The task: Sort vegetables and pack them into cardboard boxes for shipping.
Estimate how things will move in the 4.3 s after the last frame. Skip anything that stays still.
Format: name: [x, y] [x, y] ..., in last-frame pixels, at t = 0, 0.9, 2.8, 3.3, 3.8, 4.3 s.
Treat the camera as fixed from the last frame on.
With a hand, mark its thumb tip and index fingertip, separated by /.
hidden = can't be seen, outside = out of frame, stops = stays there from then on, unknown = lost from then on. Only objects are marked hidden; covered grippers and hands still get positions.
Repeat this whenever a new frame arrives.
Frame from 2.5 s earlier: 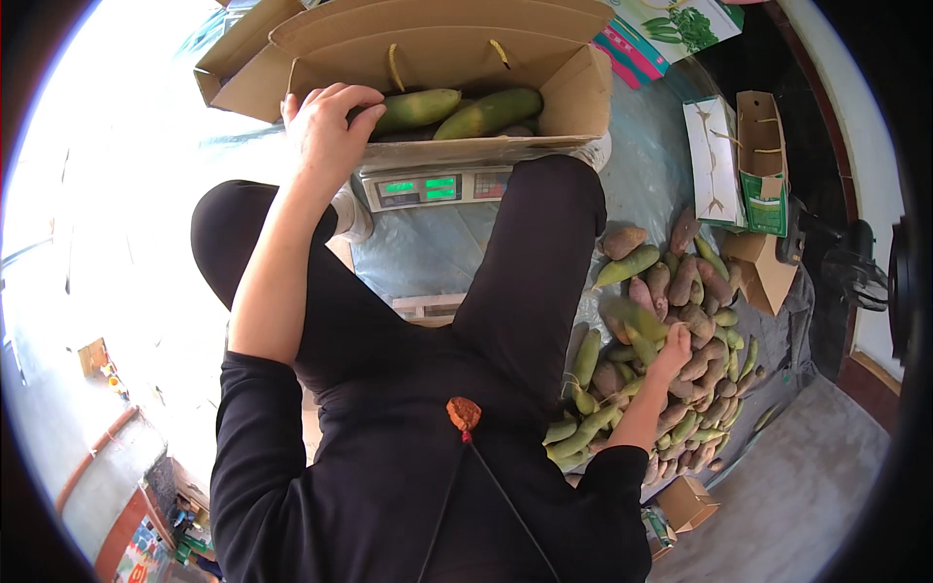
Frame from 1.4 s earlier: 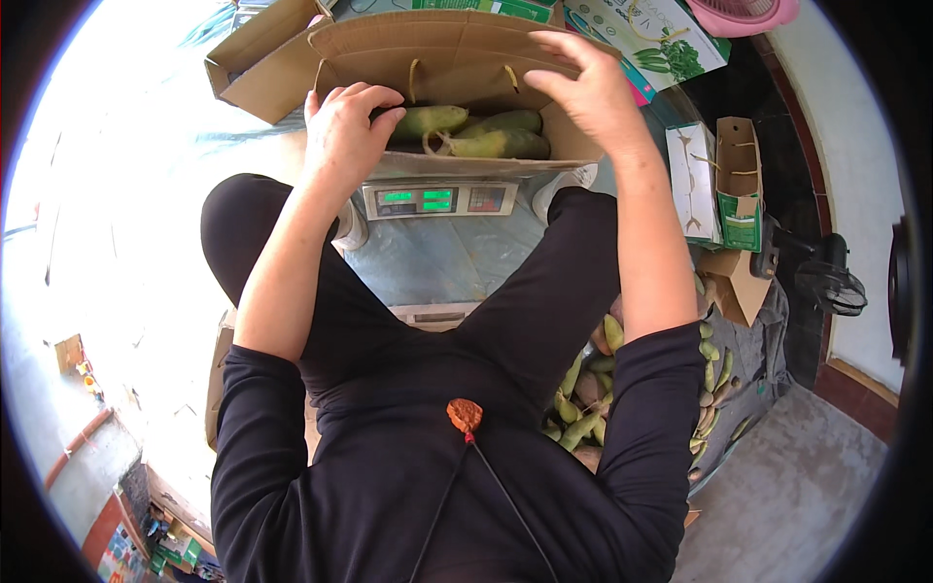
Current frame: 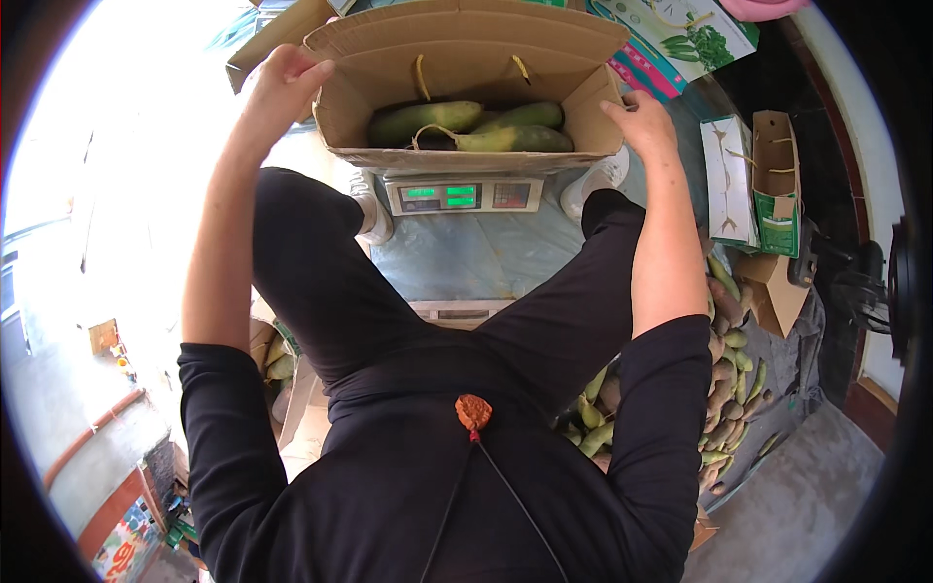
cardboard gift box with yellow handles: [466, 95] [471, 100] [227, 241] [228, 290] stops
cardboard gift box with yellow handles: [280, 372] [280, 372] [280, 372] [280, 372] [280, 380] [303, 416]
left hand: [327, 58]/[311, 59] [351, 99]/[320, 120] [180, 324]/[181, 310] [217, 350]/[215, 351] [317, 386]/[320, 372] [329, 464]/[333, 454]
right hand: [604, 104]/[628, 99] [600, 100]/[621, 104] [253, 178]/[266, 163] [254, 186]/[266, 176] [303, 91]/[315, 88] [426, 63]/[430, 63]

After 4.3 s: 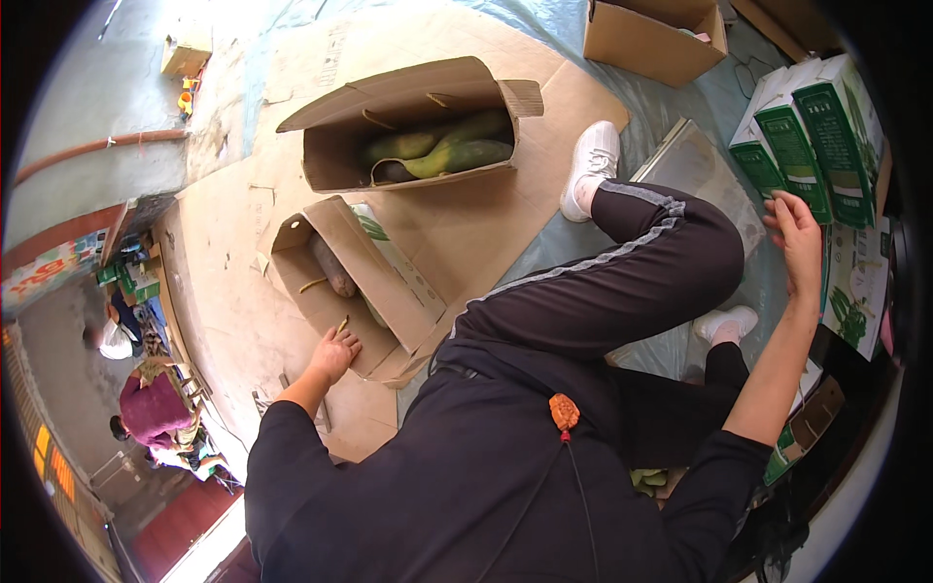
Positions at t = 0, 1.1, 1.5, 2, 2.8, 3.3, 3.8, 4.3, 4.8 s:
cardboard gift box with yellow handles: [408, 131] [408, 131] [408, 131] [408, 131] [408, 131] [412, 142] [352, 259] [353, 245] [500, 339]
cardboard gift box with yellow handles: [357, 289] [351, 298] [350, 292] [335, 288] [339, 323] [339, 323] [339, 323] [339, 323] hidden
left hand: [350, 353]/[359, 344] [293, 262]/[293, 265] [310, 237]/[292, 242] [435, 298]/[426, 276] [447, 220]/[448, 192] [391, 206]/[410, 196] [325, 289]/[333, 282] [291, 260]/[294, 255] [396, 87]/[402, 73]
right hand: [780, 202]/[773, 194] [784, 276]/[779, 272] unknown

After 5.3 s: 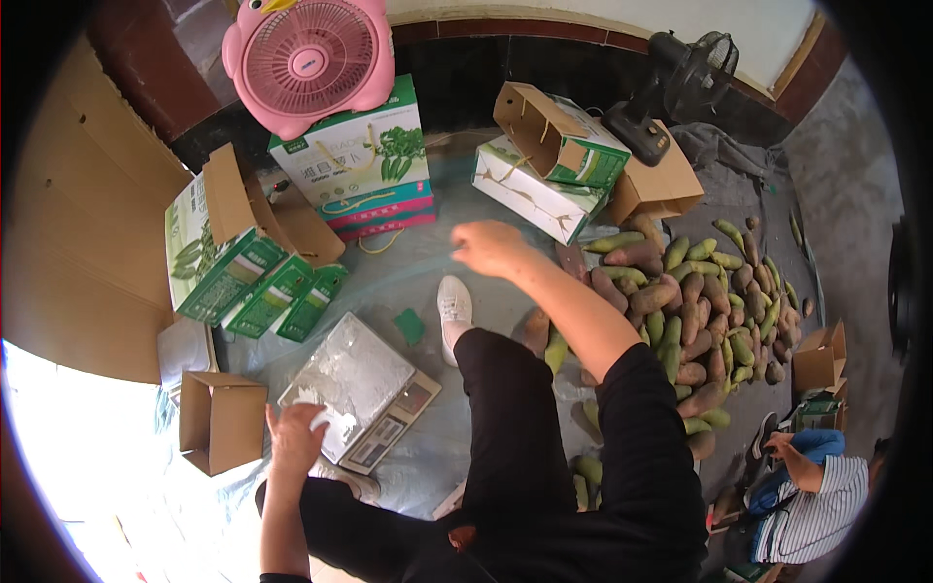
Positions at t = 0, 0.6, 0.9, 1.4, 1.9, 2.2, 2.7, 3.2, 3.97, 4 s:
green and white cardboard gift box: [561, 136] [556, 134] [562, 140] [587, 151] [529, 213] [380, 295] [317, 400] [300, 395] [305, 391] [309, 390]
left hand: [323, 430]/[319, 412] [331, 441]/[328, 432] [334, 435]/[332, 424] [328, 440]/[326, 430] [307, 444]/[299, 426] [243, 441]/[238, 426] [230, 454]/[218, 442] [302, 463]/[273, 428] [299, 451]/[297, 437] [302, 451]/[300, 437]
right hand: [458, 259]/[463, 247] [551, 173]/[560, 151] [564, 175]/[579, 174] [676, 156]/[676, 158] [696, 88]/[675, 75] [455, 148]/[431, 145] [374, 318]/[356, 300] [370, 348]/[355, 325] [522, 393]/[520, 384] [525, 402]/[523, 394]

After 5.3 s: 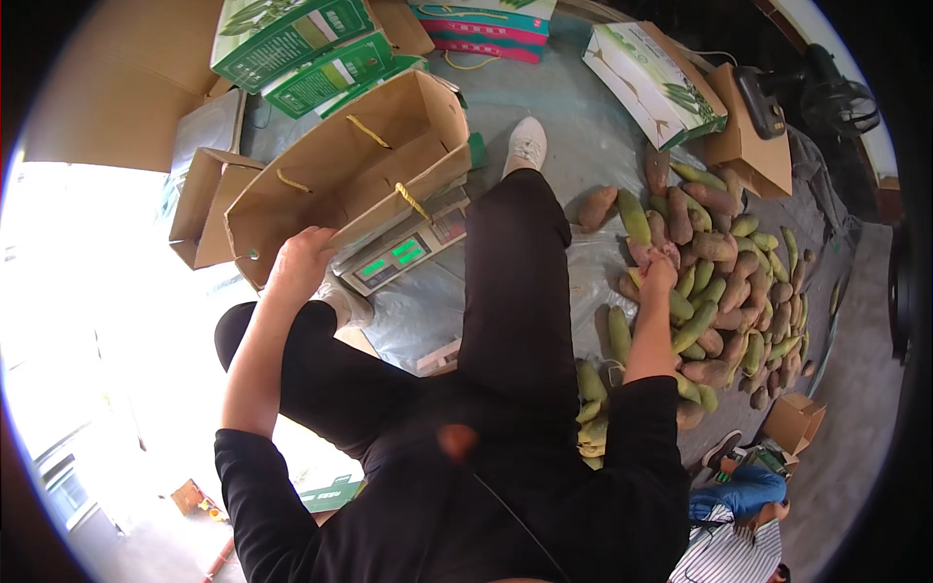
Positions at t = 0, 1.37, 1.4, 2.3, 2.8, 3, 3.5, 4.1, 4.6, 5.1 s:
green radish: hidden hidden hidden hidden hidden [656, 358] [575, 110] hidden hidden hidden
right hand: [654, 246]/[652, 249] [341, 198]/[342, 191] [342, 195]/[343, 188] [654, 378]/[668, 376] [642, 374]/[654, 365] [652, 348]/[668, 332] [598, 137]/[620, 70] [351, 204]/[348, 174] [625, 236]/[632, 219] [600, 383]/[609, 380]

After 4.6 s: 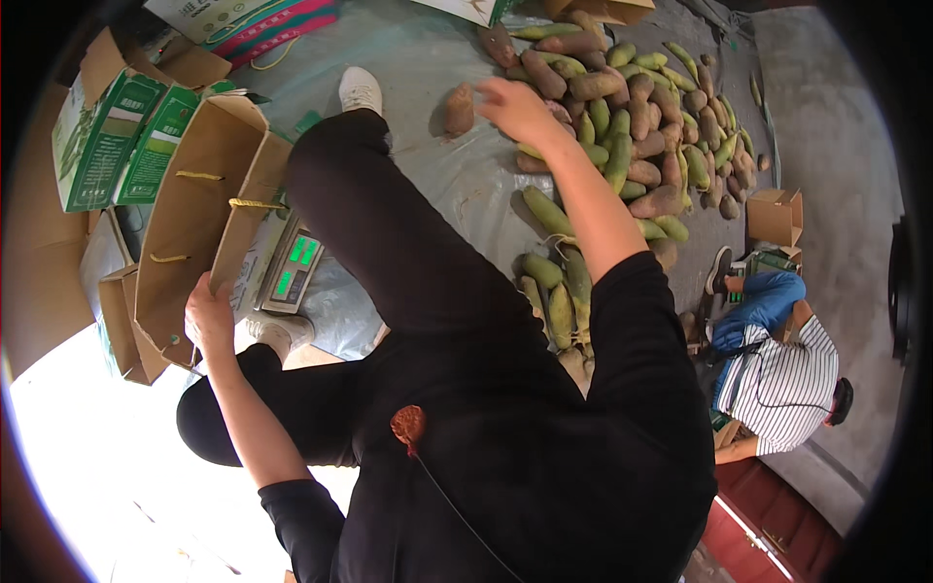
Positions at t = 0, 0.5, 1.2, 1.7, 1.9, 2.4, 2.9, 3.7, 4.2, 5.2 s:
green and white cardboard gift box: [208, 226] [208, 225] [208, 228] [209, 222] [213, 225] [207, 253] [209, 228] [204, 229] [200, 237] [209, 221]
short green radish: [594, 244] [594, 244] [611, 240] [576, 200] [510, 120] [138, 216] hidden hidden hidden hidden
long green radish: [618, 160] [618, 160] [618, 160] [618, 160] [618, 160] [618, 160] [618, 160] [609, 167] [603, 171] [269, 44]
left hand: [226, 284]/[215, 271] [222, 285]/[214, 273] [216, 286]/[209, 276] [232, 289]/[223, 276] [238, 285]/[231, 275] [233, 288]/[229, 276] [227, 283]/[220, 274] [220, 290]/[214, 281] [210, 303]/[205, 291] [235, 283]/[227, 273]
right hand: [480, 113]/[480, 95] [559, 268]/[567, 260] [568, 238]/[569, 240] [597, 187]/[599, 180] [575, 128]/[574, 119] [144, 186]/[134, 181] [186, 212]/[180, 210] [580, 221]/[581, 222] [583, 206]/[584, 207] outside

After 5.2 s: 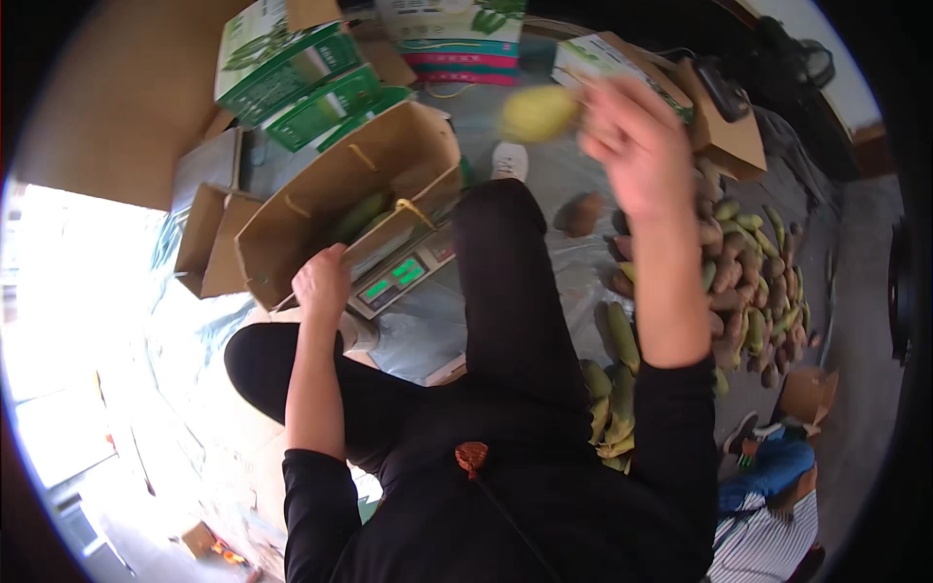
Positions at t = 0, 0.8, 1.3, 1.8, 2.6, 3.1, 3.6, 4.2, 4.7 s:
green and white cardboard gift box: [350, 201] [351, 206] [345, 200] [333, 201] [340, 205] [352, 199] [339, 221] [341, 206] [348, 202]
reddish-brown sweet potato: [694, 396] [694, 396] [694, 396] [694, 396] [689, 394] [674, 265] [391, 139] hidden hidden
left hand: [347, 266]/[342, 254] [337, 258]/[333, 248] [331, 260]/[328, 249] [325, 259]/[320, 246] [324, 262]/[321, 250] [341, 265]/[339, 257] [345, 267]/[344, 260] [341, 264]/[335, 249] [335, 262]/[329, 250]
right hand: [601, 85]/[583, 97] [520, 160]/[515, 154] [604, 340]/[604, 337] [662, 391]/[667, 412] [677, 385]/[672, 387] [661, 289]/[659, 281] [430, 175]/[426, 163] [377, 189]/[378, 167] [593, 349]/[595, 351]

